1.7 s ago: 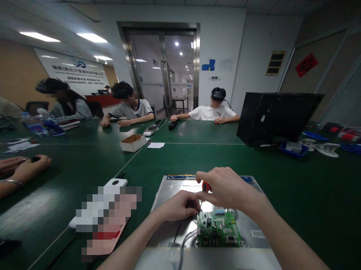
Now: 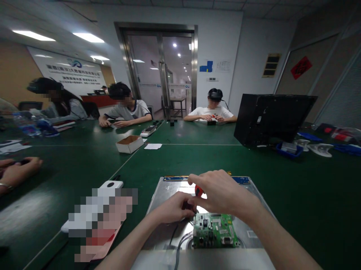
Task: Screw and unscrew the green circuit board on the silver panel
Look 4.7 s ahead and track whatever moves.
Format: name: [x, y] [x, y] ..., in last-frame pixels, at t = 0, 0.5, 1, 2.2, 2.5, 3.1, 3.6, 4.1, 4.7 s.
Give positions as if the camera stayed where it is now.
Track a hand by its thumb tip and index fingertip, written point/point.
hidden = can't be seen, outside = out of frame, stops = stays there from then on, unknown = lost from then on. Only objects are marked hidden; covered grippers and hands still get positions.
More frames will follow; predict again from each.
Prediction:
right hand: [192, 199]/[193, 189] [194, 197]/[193, 189] [194, 194]/[193, 186] [192, 190]/[197, 187] [197, 193]/[196, 187] [196, 193]/[191, 188] [194, 190]/[194, 188] [190, 189]/[194, 184] [191, 190]/[198, 188]

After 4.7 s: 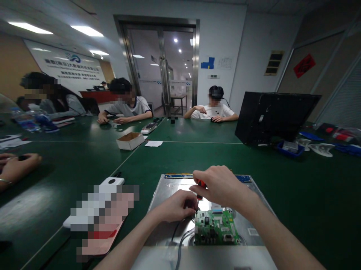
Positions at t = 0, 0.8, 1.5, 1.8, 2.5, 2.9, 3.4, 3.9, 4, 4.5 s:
right hand: [193, 187]/[200, 185] [194, 189]/[198, 185] [197, 191]/[198, 185] [202, 193]/[197, 185] [197, 188]/[198, 185] stops

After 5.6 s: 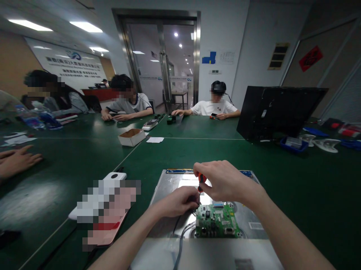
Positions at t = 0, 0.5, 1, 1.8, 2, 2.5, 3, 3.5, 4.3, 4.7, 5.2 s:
right hand: [204, 184]/[200, 179] [200, 183]/[199, 179] [201, 183]/[198, 179] [197, 181]/[199, 176] [198, 181]/[199, 176] [200, 182]/[199, 177] [200, 183]/[199, 178] [200, 180]/[200, 176] [201, 183]/[197, 178] stops

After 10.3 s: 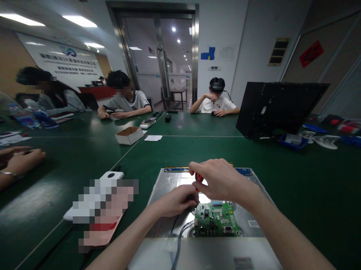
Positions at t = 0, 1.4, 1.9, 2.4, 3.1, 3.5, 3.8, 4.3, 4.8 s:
red and black screwdriver: [199, 181] [198, 180] [204, 175] [208, 170] [211, 168] [209, 171] [208, 175] [210, 176] [212, 174]
left hand: [195, 205]/[198, 205] [194, 206]/[197, 207] [193, 203]/[197, 203] [190, 189]/[195, 187] [181, 185]/[184, 188] [192, 224]/[195, 230] [190, 227]/[197, 230] [193, 232]/[199, 233] [192, 235]/[202, 234]
right hand: [197, 182]/[193, 176] [195, 183]/[195, 177] [200, 179]/[200, 172] [205, 172]/[204, 165] [207, 172]/[207, 164] [204, 175]/[204, 167] [203, 182]/[202, 172] [205, 184]/[203, 173] [207, 182]/[205, 172]

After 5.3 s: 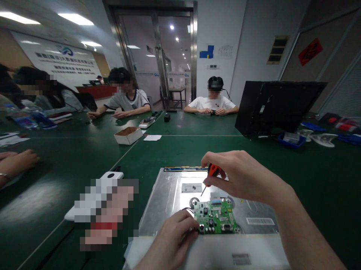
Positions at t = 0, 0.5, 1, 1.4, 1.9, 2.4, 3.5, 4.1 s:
red and black screwdriver: [212, 174] [209, 185] [208, 191] [205, 199] [199, 208] [197, 210] [197, 212] [195, 214]
right hand: [206, 182]/[205, 172] [204, 194]/[202, 184] [204, 199]/[198, 189] [203, 210]/[195, 201] [198, 216]/[191, 211] [196, 219]/[191, 213] [196, 221]/[194, 215] [195, 218]/[196, 216]

